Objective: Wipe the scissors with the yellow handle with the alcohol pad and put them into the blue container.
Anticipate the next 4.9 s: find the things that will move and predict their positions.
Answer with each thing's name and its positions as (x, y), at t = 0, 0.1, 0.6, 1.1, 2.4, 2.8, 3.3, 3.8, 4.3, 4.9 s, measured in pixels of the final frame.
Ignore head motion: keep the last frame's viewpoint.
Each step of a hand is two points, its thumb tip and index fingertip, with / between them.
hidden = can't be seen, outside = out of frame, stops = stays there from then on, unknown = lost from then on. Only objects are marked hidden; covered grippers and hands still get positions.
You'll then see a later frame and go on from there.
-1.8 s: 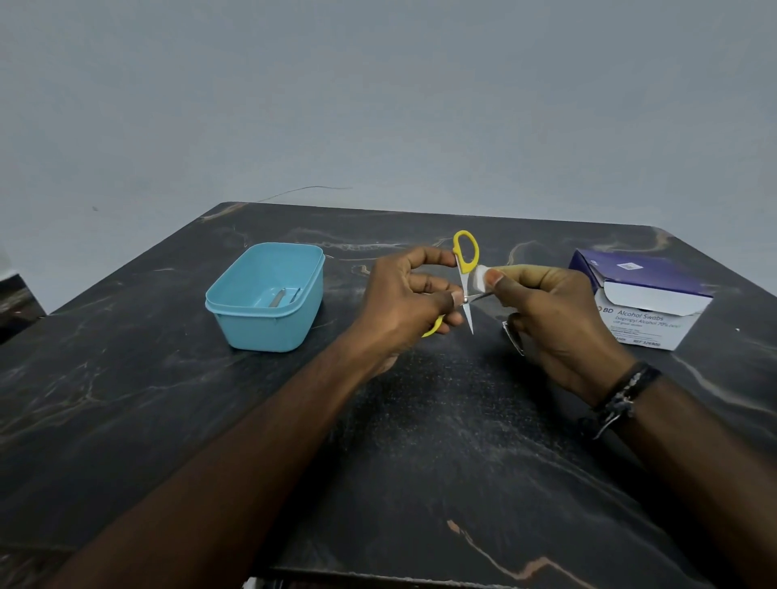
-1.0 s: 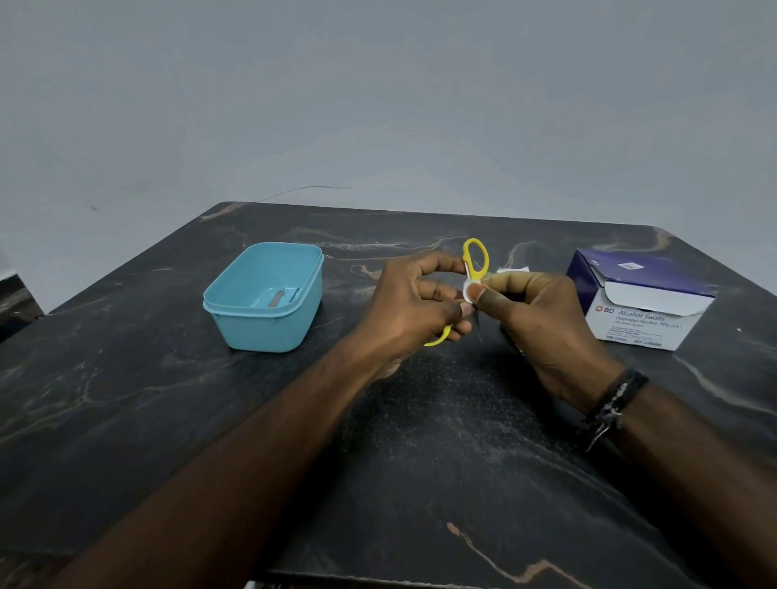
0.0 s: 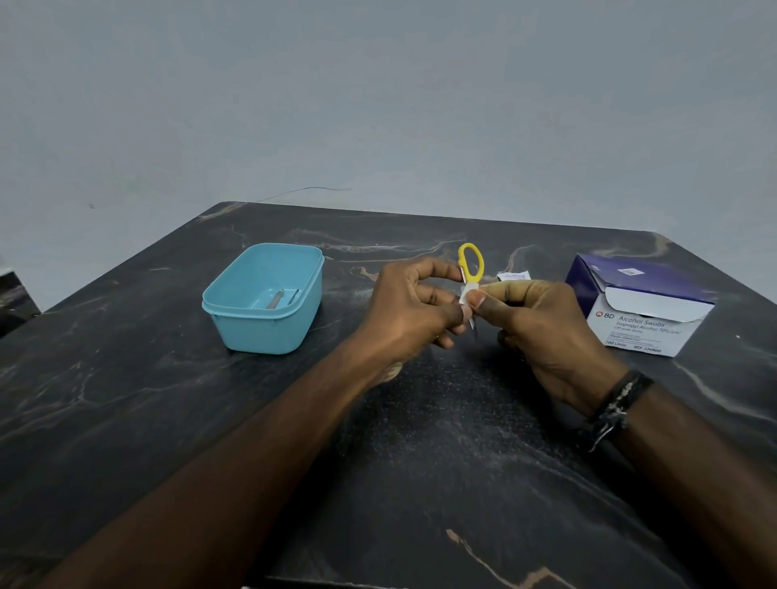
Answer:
yellow-handled scissors: (469, 306) (472, 308) (472, 316) (474, 326) (461, 311) (487, 286) (442, 264) (426, 261) (428, 262) (445, 273)
white alcohol pad: (469, 295) (472, 296) (477, 288) (494, 274) (497, 273) (535, 255) (496, 274) (488, 278) (464, 315) (460, 316)
left hand: (468, 313)/(463, 281) (469, 314)/(468, 282) (465, 317)/(463, 268) (470, 327)/(482, 287) (458, 303)/(466, 298) (477, 291)/(456, 278) (446, 262)/(438, 265) (432, 251)/(431, 256) (432, 256)/(426, 254) (445, 267)/(445, 270)
right hand: (470, 291)/(466, 302) (474, 289)/(469, 298) (476, 280)/(472, 293) (492, 274)/(485, 282) (498, 266)/(494, 281) (529, 250)/(529, 267) (493, 275)/(483, 277) (485, 275)/(478, 292) (460, 317)/(465, 325) (459, 320)/(461, 319)

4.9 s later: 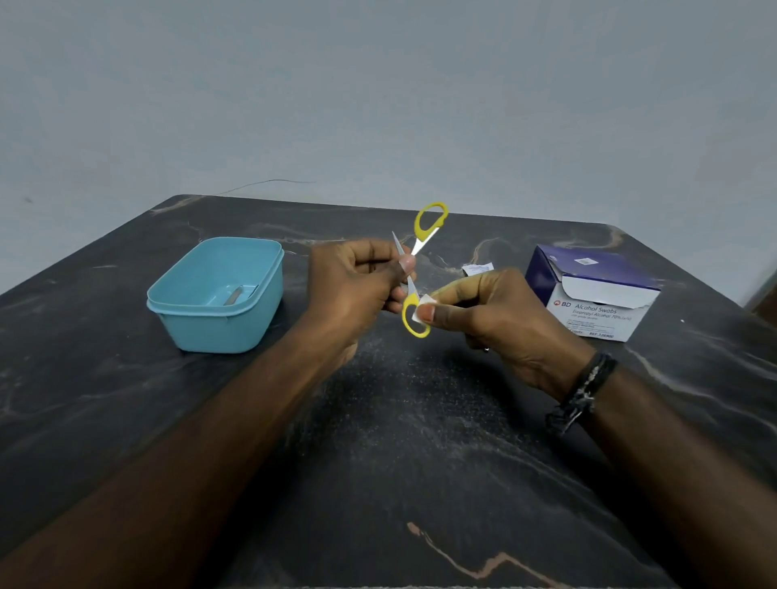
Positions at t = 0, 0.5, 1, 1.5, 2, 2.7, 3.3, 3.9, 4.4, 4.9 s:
yellow-handled scissors: (407, 265) (413, 272) (422, 282) (435, 293) (433, 292) (436, 298) (422, 279) (383, 253) (384, 255) (389, 257)
white alcohol pad: (422, 308) (421, 309) (443, 274) (445, 272) (464, 259) (451, 267) (471, 255) (420, 298) (422, 299) (413, 323)
left hand: (407, 259)/(407, 262) (414, 268)/(411, 272) (426, 278)/(418, 273) (443, 290)/(428, 286) (440, 290)/(428, 284) (442, 295)/(430, 290) (427, 275)/(419, 270) (388, 245)/(383, 244) (389, 249)/(383, 247) (389, 248)/(392, 247)
right hand: (422, 312)/(424, 311) (416, 311)/(421, 319) (442, 271)/(437, 286) (443, 267)/(436, 284) (463, 255)/(457, 270) (452, 260)/(444, 275) (470, 253)/(460, 270) (424, 294)/(422, 307) (427, 300)/(428, 288) (419, 320)/(426, 294)

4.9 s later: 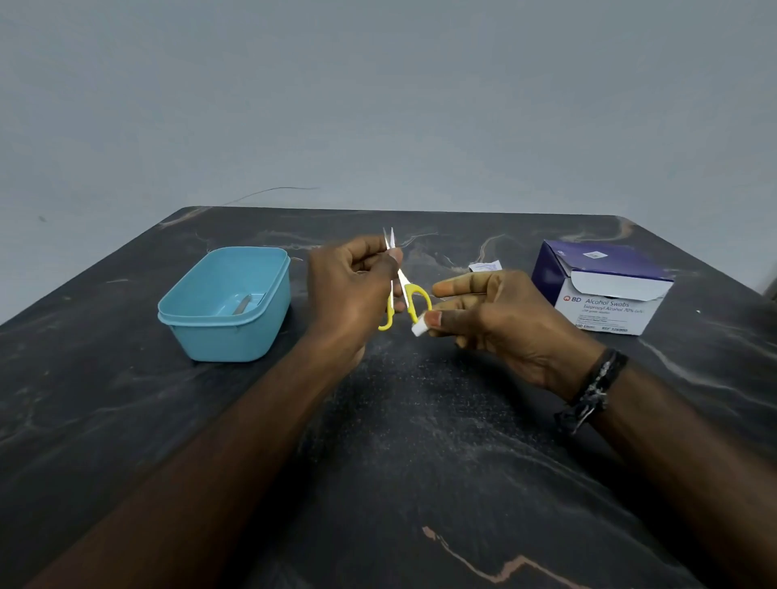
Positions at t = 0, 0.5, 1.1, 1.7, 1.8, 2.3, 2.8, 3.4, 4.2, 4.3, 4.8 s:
yellow-handled scissors: (395, 260) (408, 279) (410, 286) (397, 279) (395, 276) (410, 282) (411, 281) (438, 255) (461, 245) (464, 244) (467, 251)
white alcohol pad: (421, 324) (426, 334) (427, 335) (427, 316) (424, 314) (427, 313) (427, 312) (440, 281) (472, 258) (473, 258) (479, 254)
left hand: (394, 251)/(397, 249) (409, 266)/(413, 269) (414, 275)/(418, 277) (399, 267)/(400, 272) (398, 265)/(399, 269) (410, 271)/(408, 273) (412, 270)/(409, 271) (416, 263)/(437, 265) (452, 288)/(448, 281) (455, 291)/(449, 283) (462, 297)/(455, 288)
right hand: (427, 321)/(433, 295) (421, 322)/(426, 294) (417, 317)/(427, 290) (428, 293)/(428, 313) (424, 307)/(425, 309) (420, 311)/(425, 333) (418, 312)/(426, 335) (435, 281)/(433, 304) (475, 244)/(467, 258) (476, 244)/(468, 259) (487, 239)/(470, 255)

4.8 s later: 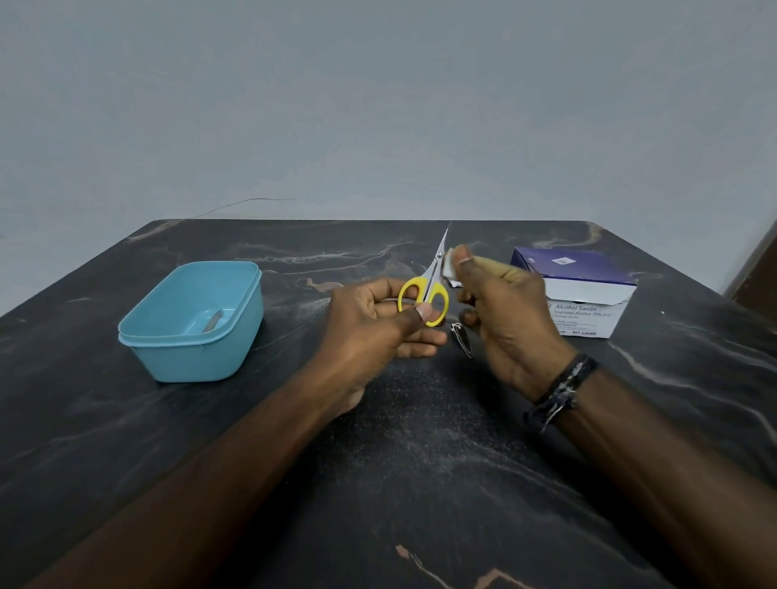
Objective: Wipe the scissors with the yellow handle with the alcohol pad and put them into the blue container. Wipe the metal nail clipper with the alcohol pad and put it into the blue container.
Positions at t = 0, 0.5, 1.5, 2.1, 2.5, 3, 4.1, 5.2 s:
yellow-handled scissors: (437, 261) (449, 284) (459, 287) (334, 176) (196, 278) hidden hidden hidden
white alcohol pad: (450, 264) (453, 262) (463, 260) (475, 250) (466, 251) (465, 250) (467, 250) (402, 321)
metal nail clipper: (461, 339) (461, 339) (461, 339) (461, 339) (461, 339) (461, 339) (446, 318) (395, 291)
left hand: (434, 307)/(426, 298) (445, 329)/(442, 320) (451, 338)/(449, 326) (313, 195)/(318, 190) (157, 263)/(149, 289) (157, 324)/(143, 317) (453, 317)/(434, 331) (387, 286)/(390, 312)
right hand: (457, 249)/(441, 265) (459, 248)/(439, 267) (471, 244)/(455, 260) (483, 231)/(464, 248) (473, 236)/(458, 249) (474, 234)/(456, 248) (478, 232)/(459, 250) (399, 303)/(399, 322)

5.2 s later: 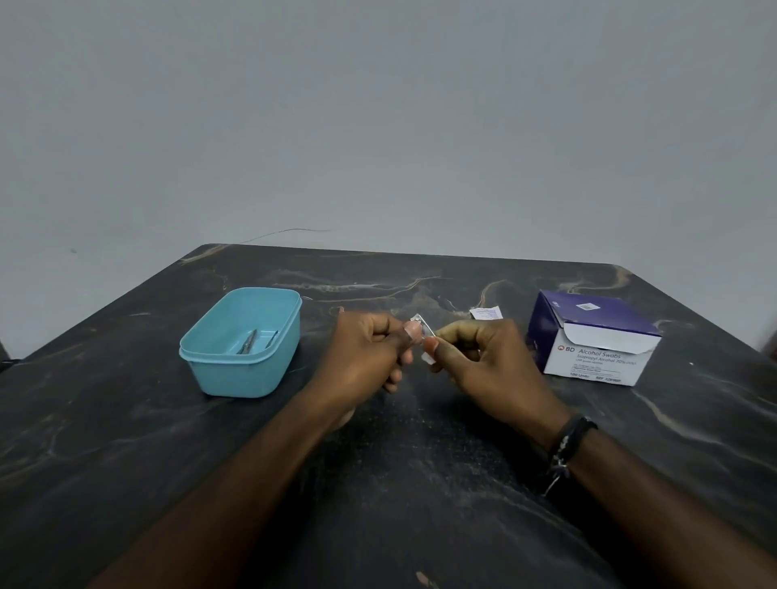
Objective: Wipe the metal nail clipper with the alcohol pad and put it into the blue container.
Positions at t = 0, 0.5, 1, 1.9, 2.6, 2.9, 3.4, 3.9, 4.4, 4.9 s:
white alcohol pad: (429, 356) (432, 354) (417, 353) (446, 317) (436, 325) (438, 326) (438, 329) (438, 332) (440, 330) (445, 325)
metal nail clipper: (424, 327) (424, 325) (410, 321) (423, 331) (436, 352) (436, 354) (434, 355) (433, 357) stops
left hand: (416, 322)/(418, 346) (396, 309)/(408, 310) (401, 310)/(406, 314) (428, 332)/(419, 320) (442, 351)/(430, 339) (443, 357)/(427, 337) (440, 357)/(425, 336) (441, 360)/(426, 339) stops
right hand: (427, 338)/(426, 356) (432, 336)/(431, 352) (421, 337)/(417, 354) (446, 318)/(445, 311) (437, 327)/(434, 323) (439, 325)/(434, 332) (437, 327)/(437, 337) (436, 330)/(434, 338) (437, 329)/(436, 338) (441, 323)/(438, 336)

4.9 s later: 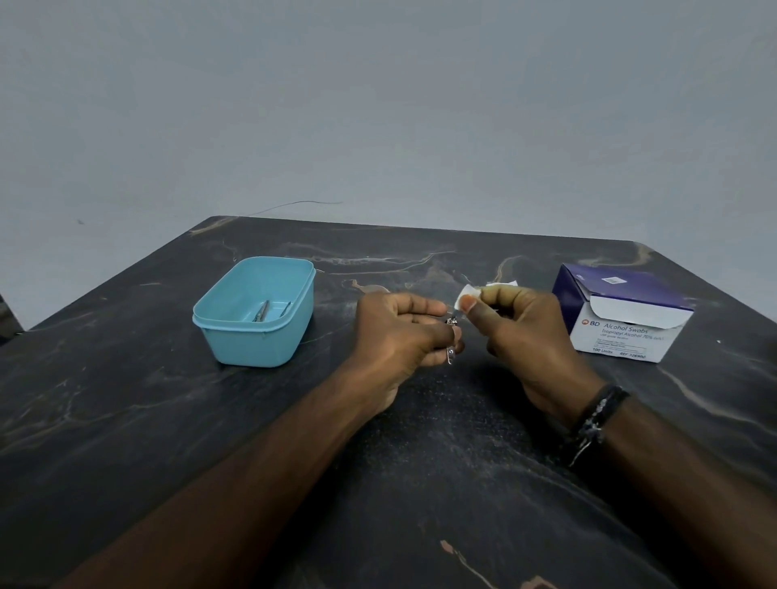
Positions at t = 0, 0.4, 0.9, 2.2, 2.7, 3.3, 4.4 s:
metal nail clipper: (450, 334) (451, 332) (423, 295) (449, 300) (451, 320) (460, 314) (461, 314)
left hand: (461, 333)/(445, 314) (460, 331)/(446, 313) (434, 302)/(423, 277) (455, 314)/(449, 301) (459, 318)/(455, 314) (463, 330)/(445, 301) (460, 333)/(442, 304)
right hand: (462, 294)/(459, 307) (464, 293)/(460, 305) (455, 301)/(456, 320) (468, 288)/(463, 276) (454, 298)/(447, 295) (466, 285)/(462, 289) (471, 281)/(466, 294)

